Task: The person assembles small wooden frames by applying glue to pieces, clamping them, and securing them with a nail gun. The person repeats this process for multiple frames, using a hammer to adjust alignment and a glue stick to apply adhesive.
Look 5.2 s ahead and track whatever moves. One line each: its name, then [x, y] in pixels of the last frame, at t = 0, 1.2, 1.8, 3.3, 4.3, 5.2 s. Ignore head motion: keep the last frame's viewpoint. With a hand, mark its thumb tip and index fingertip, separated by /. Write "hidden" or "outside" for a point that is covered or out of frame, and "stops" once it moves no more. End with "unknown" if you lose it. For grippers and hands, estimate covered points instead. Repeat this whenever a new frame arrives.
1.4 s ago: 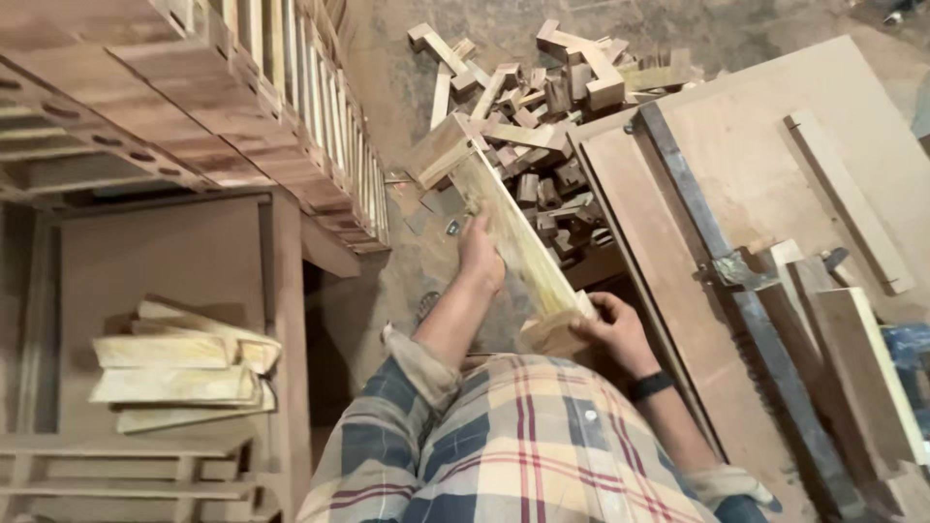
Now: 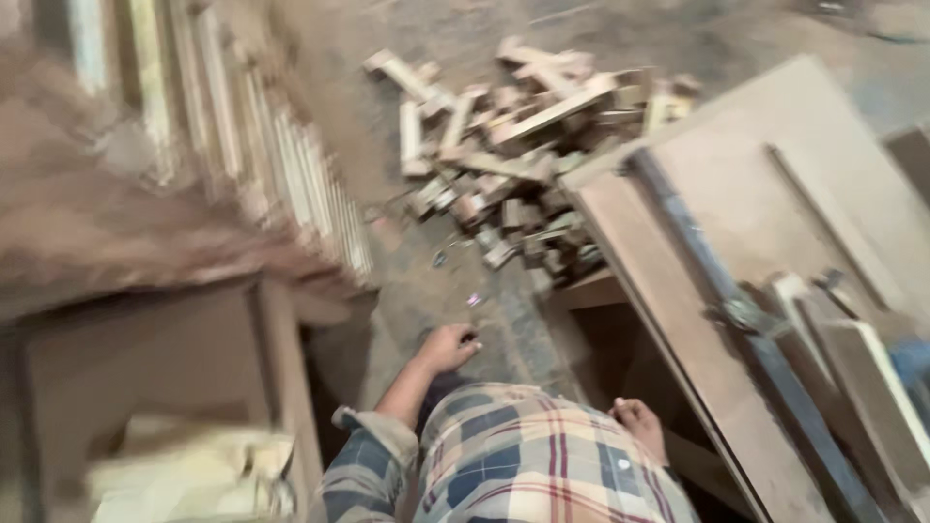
pale yellow wooden plank: hidden [288, 421] [718, 409] [789, 242] stops
small slotted wooden block: hidden hidden hidden outside outside [741, 441]
small slotted wooden block: hidden hidden hidden outside outside [779, 483]
left hand: [485, 344]/[481, 330] [343, 406]/[290, 392] [650, 412]/[658, 363] [680, 372]/[686, 346] [738, 504]/[781, 455] [706, 469]/[743, 408]
right hand: [609, 380]/[604, 397] [533, 406]/[545, 407] [683, 476]/[680, 476] outside outside [723, 494]/[760, 464]

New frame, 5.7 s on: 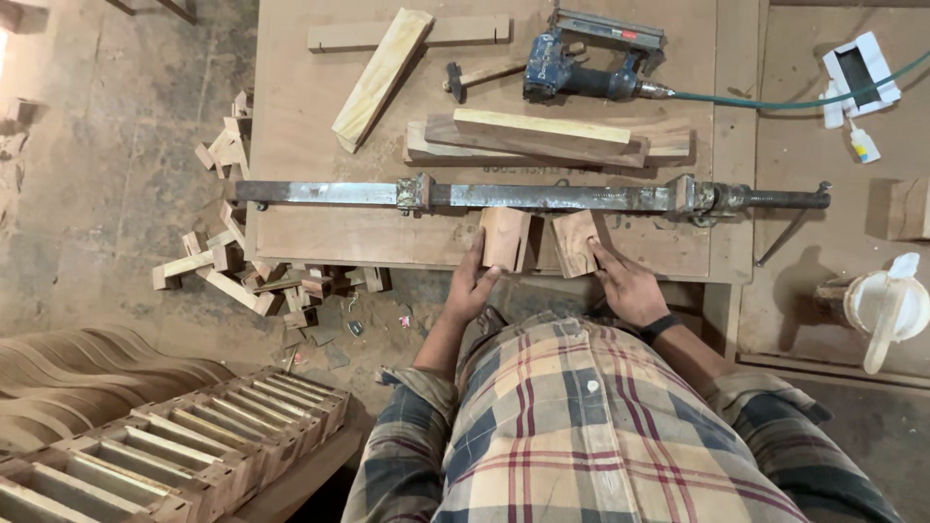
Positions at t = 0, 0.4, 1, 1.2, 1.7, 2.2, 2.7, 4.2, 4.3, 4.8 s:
small slotted wooden block: [503, 238] [534, 237] [535, 238] [537, 250] stops
flat wooden glue stick: [888, 314] [888, 314] [888, 314] [895, 320] [907, 354] [876, 365] [822, 395] [527, 288] [528, 298] [526, 301]
left hand: [500, 267]/[480, 227] [538, 284]/[524, 230] [547, 274]/[542, 237] [539, 280]/[538, 235] [535, 283]/[524, 237] [543, 284]/[526, 234] [531, 242]/[531, 195] [551, 235]/[556, 199] stops
right hand: [602, 274]/[593, 239] [589, 276]/[587, 236] [798, 326]/[818, 319] [857, 343]/[920, 346] [891, 377]/[904, 378] [869, 390]/[865, 389] [818, 428]/[811, 420] [523, 330]/[532, 320] [524, 330]/[533, 322] [520, 339]/[541, 310]

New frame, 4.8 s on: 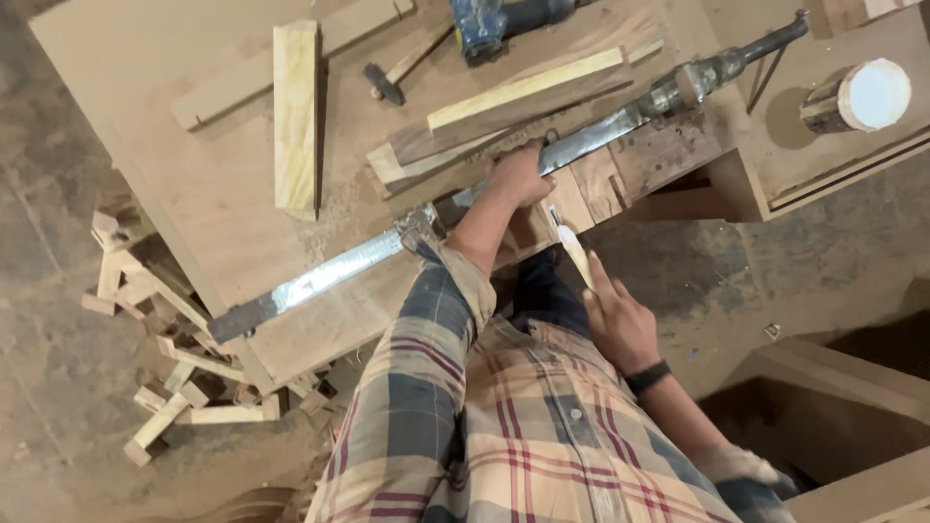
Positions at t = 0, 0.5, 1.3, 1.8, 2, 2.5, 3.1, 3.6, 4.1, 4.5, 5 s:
flat wooden glue stick: [578, 260] [567, 259] [566, 255] [570, 257] [570, 248] [573, 248] [572, 252] [599, 285] [769, 263] [869, 158] [878, 139]
left hand: [556, 181]/[542, 143] [558, 182]/[547, 144] [556, 182]/[541, 141] [555, 181]/[547, 151] [559, 180]/[547, 136] [557, 177]/[544, 137] [559, 177]/[543, 135] [559, 177]/[543, 136] [564, 175]/[525, 157] [537, 184]/[492, 161] [528, 192]/[486, 165]
right hand: [590, 297]/[594, 259] [570, 295]/[570, 263] [579, 291]/[571, 259] [581, 288]/[573, 260] [584, 279]/[575, 251] [591, 266]/[581, 233] [581, 287]/[579, 260] [606, 314]/[610, 286] [762, 269]/[766, 248] [854, 179]/[861, 160] [870, 152]/[870, 139]

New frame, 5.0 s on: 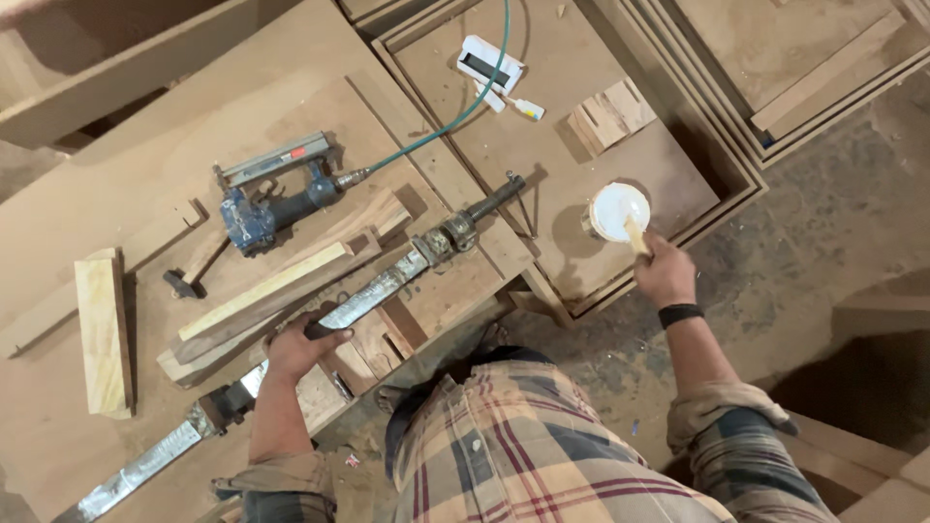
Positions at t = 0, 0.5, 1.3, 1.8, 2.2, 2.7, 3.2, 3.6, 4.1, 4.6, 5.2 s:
flat wooden glue stick: [639, 243] [628, 300] [392, 400] [414, 389] [405, 377] [587, 305] [631, 242] [618, 309] [416, 384] [404, 376] [404, 371]
left hand: [351, 339]/[321, 315] [357, 330]/[333, 305] [372, 322]/[359, 297] [379, 318]/[371, 280] [377, 319]/[366, 283] [373, 325]/[362, 286] [364, 334]/[344, 296] [368, 328]/[353, 290] [373, 322]/[364, 287] stops
right hand: [642, 251]/[643, 238] [632, 316]/[634, 300] [436, 399]/[435, 371] [459, 393]/[453, 365] [442, 386]/[436, 357] [596, 314]/[605, 292] [629, 252]/[637, 230] [618, 315]/[622, 294] [456, 388]/[453, 360] [446, 383]/[442, 354] [454, 385]/[444, 354]

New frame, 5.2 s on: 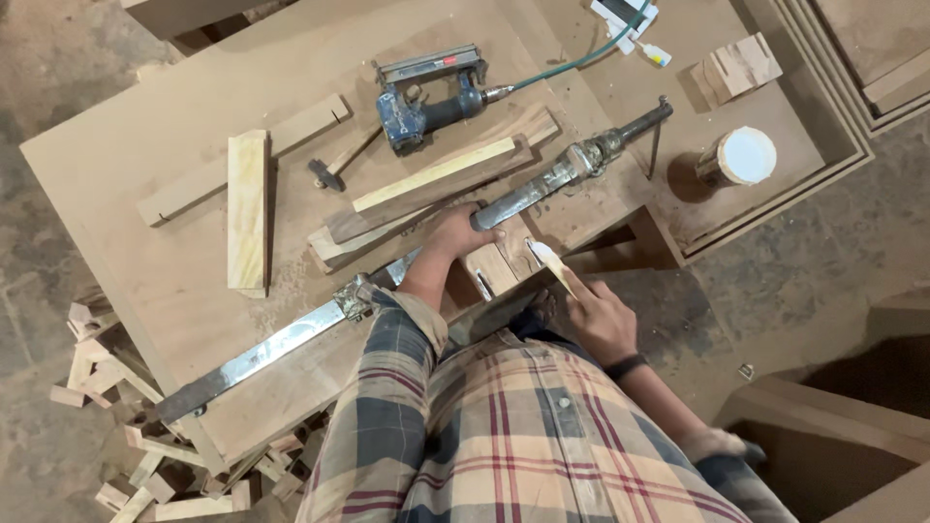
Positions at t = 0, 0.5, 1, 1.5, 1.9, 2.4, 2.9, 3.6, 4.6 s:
pale yellow wooden plank: [247, 212] [247, 212] [247, 212] [247, 212] [247, 212] [239, 207] [236, 219] [555, 254] [515, 281]
small slotted wooden block: [488, 270] [488, 270] [488, 270] [488, 270] [488, 270] [488, 270] [488, 270] [472, 257] [479, 256]
flat wooden glue stick: [559, 272] [556, 265] [575, 291] [737, 220] [741, 158] [739, 164] stops
left hand: [506, 238]/[488, 206] [504, 240]/[481, 207] [501, 242]/[483, 211] [485, 244]/[464, 218] [471, 241]/[453, 232] [296, 254]/[257, 257] [291, 268]/[250, 250] [498, 307]/[467, 297] [496, 309]/[460, 270]
right hand: [575, 305]/[570, 275] [566, 294]/[559, 267] [580, 310]/[572, 288] [717, 247]/[738, 222] [722, 181]/[736, 161] [701, 188]/[710, 178] [616, 253]/[611, 256] [524, 282]/[507, 249] [548, 276]/[531, 215]

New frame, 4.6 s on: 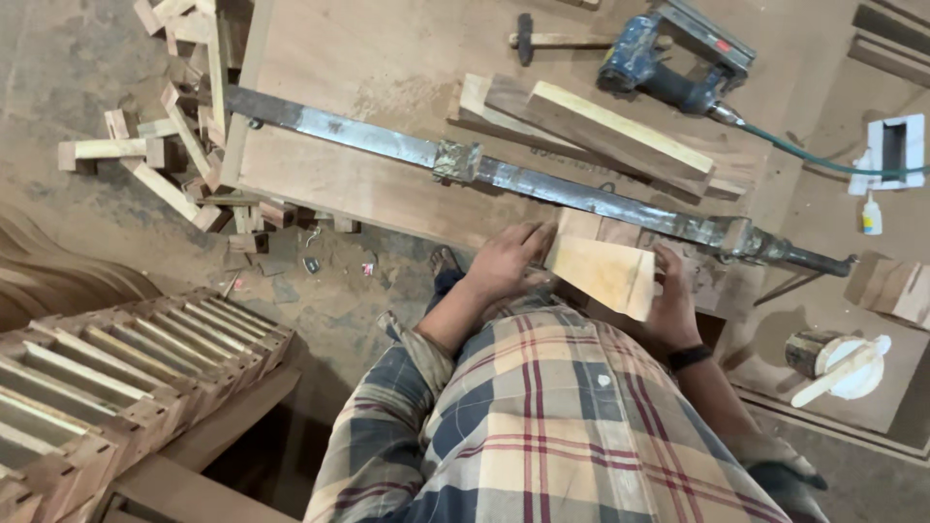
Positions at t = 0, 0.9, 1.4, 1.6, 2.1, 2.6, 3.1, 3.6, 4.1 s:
pale yellow wooden plank: [603, 273] [595, 257] [615, 258] [616, 255] [624, 264] [611, 270] [612, 273] [634, 266] [687, 292]
small slotted wooden block: [575, 228] [557, 251] [585, 263] [584, 262] [595, 271] [591, 278] [590, 279] [605, 274] [595, 243]
small slotted wooden block: [620, 237] [645, 282] [710, 290] [700, 289] [711, 282] [691, 286] [710, 314] [676, 298] [861, 317]
left hand: [546, 280]/[552, 223] [581, 303]/[583, 204] [610, 296]/[627, 219] [610, 294]/[623, 214] [619, 301]/[629, 225] [619, 304]/[627, 222] [624, 305]/[627, 229] [630, 318]/[630, 235] [575, 257]/[560, 260]
right hand: [611, 296]/[652, 238] [617, 292]/[664, 244] [686, 337]/[726, 214] [677, 334]/[706, 209] [687, 326]/[707, 204] [671, 325]/[686, 208] [678, 351]/[706, 208] [651, 283]/[652, 183] [861, 372]/outside

